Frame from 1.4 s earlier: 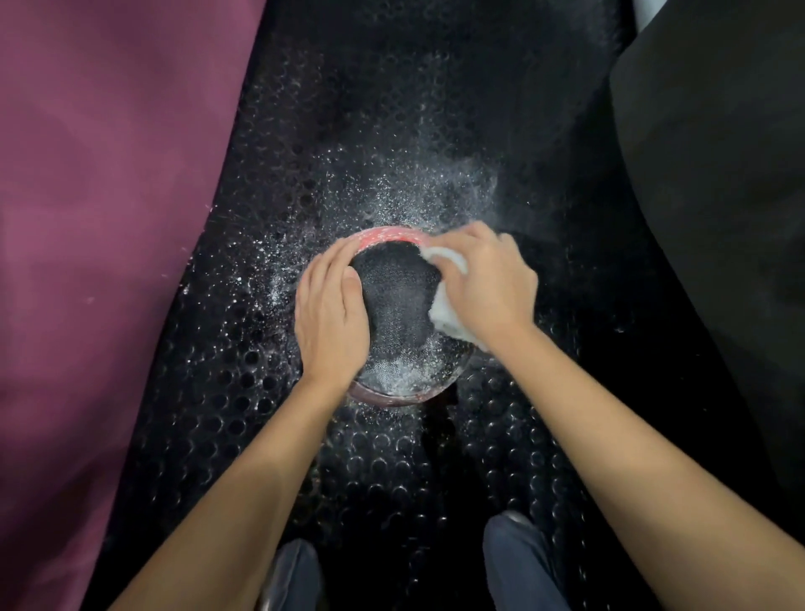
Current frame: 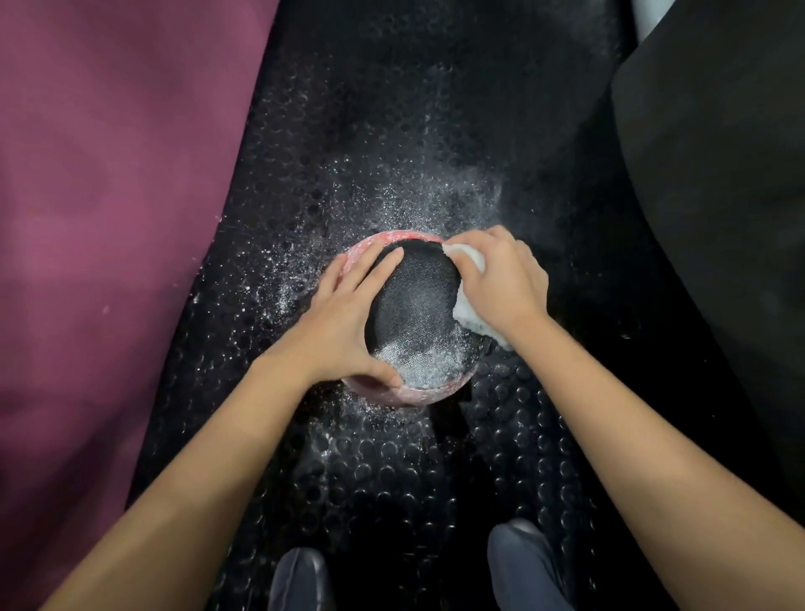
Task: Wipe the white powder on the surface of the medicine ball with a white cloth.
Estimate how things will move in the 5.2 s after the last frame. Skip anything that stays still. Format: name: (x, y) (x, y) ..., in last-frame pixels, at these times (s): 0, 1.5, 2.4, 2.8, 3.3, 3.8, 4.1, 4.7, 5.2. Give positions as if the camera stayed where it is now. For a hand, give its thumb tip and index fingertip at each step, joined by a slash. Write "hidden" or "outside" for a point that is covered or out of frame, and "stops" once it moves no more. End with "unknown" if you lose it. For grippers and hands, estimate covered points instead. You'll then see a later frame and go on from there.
red and black medicine ball: (406, 317) (406, 323) (409, 324) (403, 315) (396, 303) (393, 289) stops
white cloth: (473, 300) (461, 314) (454, 311) (453, 305) (452, 312) (442, 291) (436, 286) (449, 307) (445, 328)
left hand: (405, 388)/(400, 247) (425, 394)/(396, 255) (427, 393)/(401, 254) (421, 384)/(387, 244) (417, 359)/(368, 235) (417, 324)/(350, 217) (411, 335)/(382, 218) (411, 337)/(377, 221) (384, 320)/(375, 221)
right hand: (455, 243)/(441, 237) (434, 272)/(423, 264) (418, 256)/(416, 249) (439, 249)/(424, 245) (425, 288)/(411, 283) (420, 267)/(407, 249) (393, 253)/(401, 247) (406, 282)/(405, 284) (400, 304)/(399, 301)

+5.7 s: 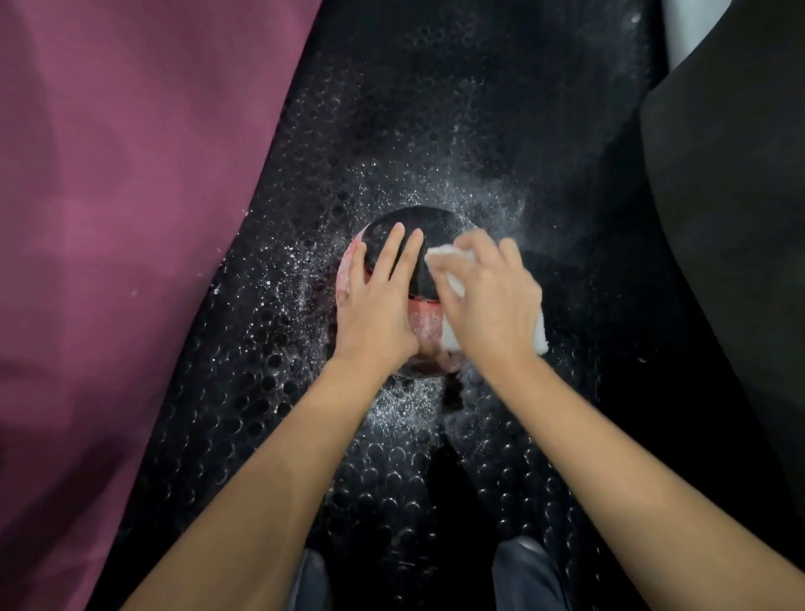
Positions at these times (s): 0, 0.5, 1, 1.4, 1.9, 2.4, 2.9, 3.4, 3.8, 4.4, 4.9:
red and black medicine ball: (420, 291) (420, 293) (423, 291) (423, 297) (421, 304) (423, 310) (423, 312) (431, 318) (431, 317) (418, 326) (421, 337)
white cloth: (465, 305) (472, 321) (470, 298) (471, 290) (469, 298) (478, 300) (481, 339) (488, 315) (484, 316) (473, 315) (484, 328)
left hand: (416, 331)/(408, 226) (418, 328)/(409, 229) (443, 340)/(400, 226) (452, 364)/(399, 236) (452, 335)/(397, 237) (453, 346)/(406, 241) (445, 343)/(400, 241) (463, 360)/(417, 250) (463, 355)/(417, 247) (434, 365)/(390, 256) (438, 380)/(404, 267)
right hand: (439, 270)/(435, 270) (435, 285)/(431, 287) (435, 253)/(432, 256) (441, 230)/(436, 232) (440, 238)/(434, 235) (440, 261)/(440, 264) (438, 309)/(436, 308) (455, 256)/(452, 259) (461, 253)/(455, 251) (448, 254)/(439, 257) (452, 264)/(445, 266)

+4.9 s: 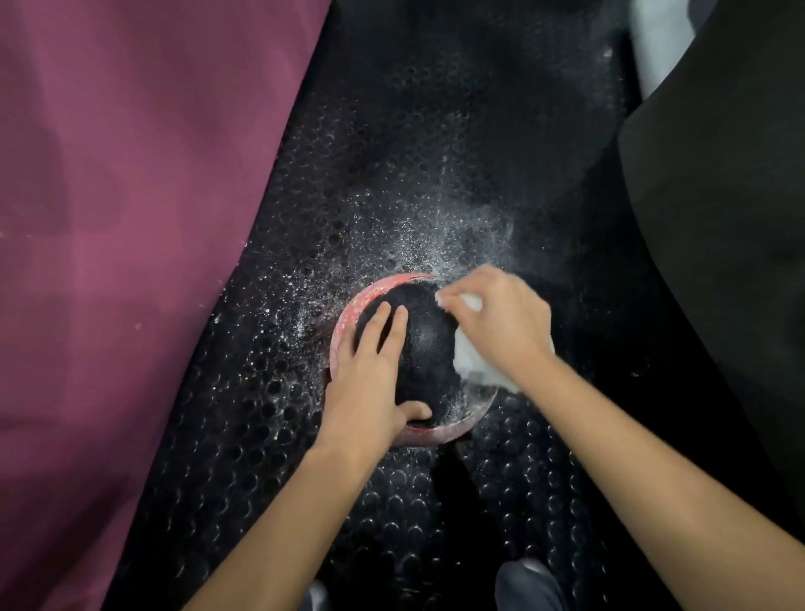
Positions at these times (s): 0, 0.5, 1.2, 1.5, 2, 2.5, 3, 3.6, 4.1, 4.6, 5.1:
red and black medicine ball: (416, 359) (422, 362) (430, 365) (429, 366) (433, 367) (427, 366) (413, 356) (408, 363) (404, 363) (412, 341) (413, 324)
white cloth: (477, 349) (482, 341) (485, 343) (482, 345) (487, 342) (479, 343) (460, 329) (470, 345) (467, 354) (468, 304) (466, 292)
left hand: (434, 401)/(397, 293) (441, 406)/(413, 298) (446, 414)/(433, 308) (446, 415)/(434, 308) (452, 413)/(445, 306) (443, 413)/(430, 306) (429, 408)/(403, 282) (416, 424)/(391, 301) (415, 423)/(388, 297) (423, 392)/(404, 263) (417, 376)/(403, 254)
right hand: (443, 289)/(436, 290) (449, 284)/(442, 284) (449, 286)/(444, 285) (443, 287)/(438, 287) (445, 285)/(438, 284) (430, 293)/(422, 294) (427, 272)/(419, 273) (439, 281)/(432, 282) (433, 291)/(426, 292) (433, 249)/(424, 255) (434, 236)/(424, 239)

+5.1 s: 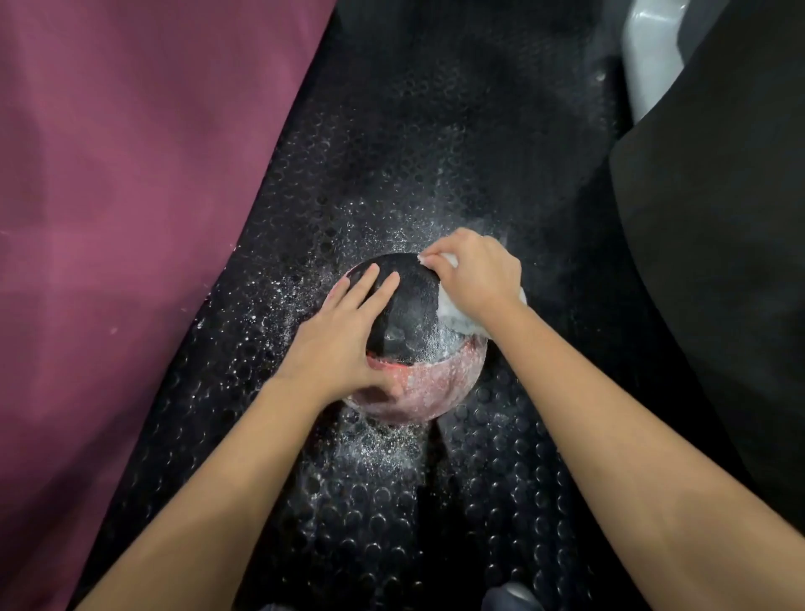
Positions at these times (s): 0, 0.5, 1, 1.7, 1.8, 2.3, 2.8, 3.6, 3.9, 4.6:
white cloth: (459, 306) (455, 331) (460, 362) (459, 346) (454, 345) (462, 359) (459, 367) (457, 350) (456, 337) (451, 348)
left hand: (406, 392)/(396, 265) (415, 374)/(397, 253) (407, 357)/(395, 251) (419, 374)/(394, 254) (415, 368)/(388, 250) (417, 369)/(391, 253) (407, 359)/(384, 251) (423, 350)/(387, 257) (421, 365)/(384, 268) (419, 380)/(381, 278)
right hand: (428, 248)/(418, 251) (421, 296)/(417, 297) (415, 334)/(410, 329) (431, 310)/(424, 307) (430, 308)/(422, 302) (426, 322)/(418, 319) (417, 335)/(410, 329) (426, 309)/(420, 309) (424, 285)/(416, 291) (410, 293)/(404, 295)

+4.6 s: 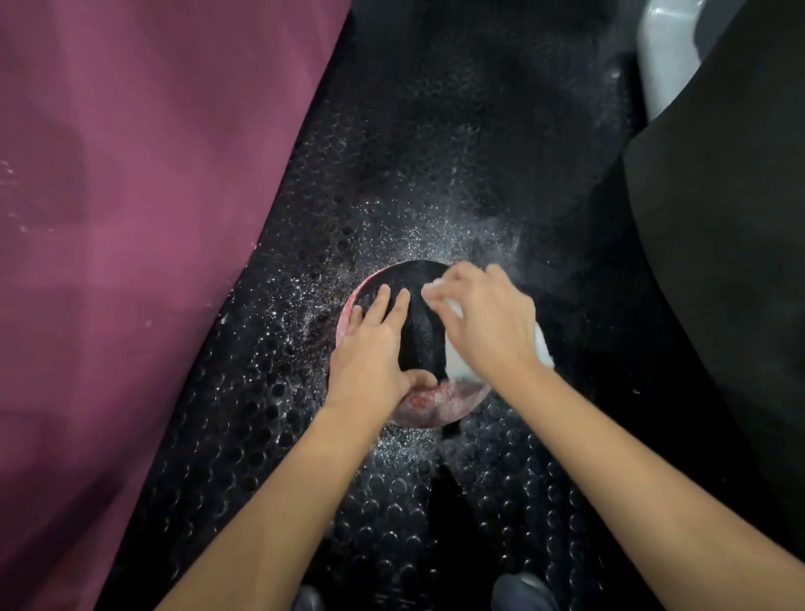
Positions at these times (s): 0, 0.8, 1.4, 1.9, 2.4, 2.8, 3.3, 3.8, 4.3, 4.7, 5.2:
red and black medicine ball: (419, 344) (419, 344) (425, 325) (421, 324) (421, 325) (420, 326) (425, 325) (423, 331) (425, 331) (423, 342) (428, 338)
white cloth: (469, 343) (473, 359) (477, 326) (476, 361) (473, 337) (484, 362) (480, 321) (475, 338) (471, 333) (475, 347) (472, 319)
left hand: (438, 374)/(402, 276) (439, 374)/(403, 281) (443, 359)/(425, 258) (441, 361)/(418, 259) (439, 354)/(418, 256) (439, 354)/(417, 258) (451, 363)/(425, 260) (442, 359)/(395, 270) (446, 359)/(400, 270) (439, 377)/(400, 286) (450, 374)/(411, 281)
right hand: (430, 290)/(423, 292) (439, 326)/(433, 327) (451, 281)/(442, 278) (453, 327)/(447, 322) (452, 298)/(446, 302) (445, 329)/(438, 325) (453, 274)/(445, 278) (441, 296)/(435, 300) (435, 283)/(430, 290) (433, 303)/(426, 309) (442, 263)/(432, 271)

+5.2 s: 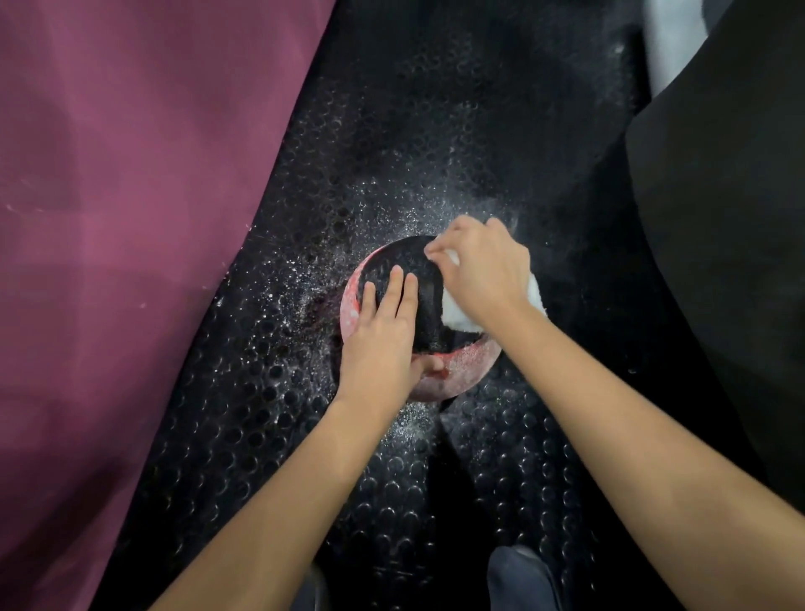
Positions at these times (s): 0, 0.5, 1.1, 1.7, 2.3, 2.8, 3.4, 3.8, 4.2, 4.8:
red and black medicine ball: (423, 317) (407, 315) (395, 304) (399, 303) (415, 304) stops
white cloth: (467, 299) (458, 322) (443, 314) (458, 314) (472, 331) (440, 317) (443, 318) (455, 307) (450, 297) (450, 302)
left hand: (445, 353)/(405, 261) (419, 356)/(375, 259) (400, 335)/(379, 235) (416, 332)/(401, 235) (434, 344)/(425, 238) (421, 332)/(413, 235) (426, 336)/(414, 238) (431, 338)/(418, 239) (431, 337)/(416, 236) (443, 330)/(400, 240)
right hand: (437, 242)/(427, 251) (422, 273)/(413, 274) (445, 277)/(460, 234) (421, 271)/(443, 270) (450, 301)/(450, 265) (454, 335)/(433, 312) (459, 341)/(436, 314) (466, 322)/(443, 300) (464, 312)/(439, 302) (462, 315)/(440, 306)

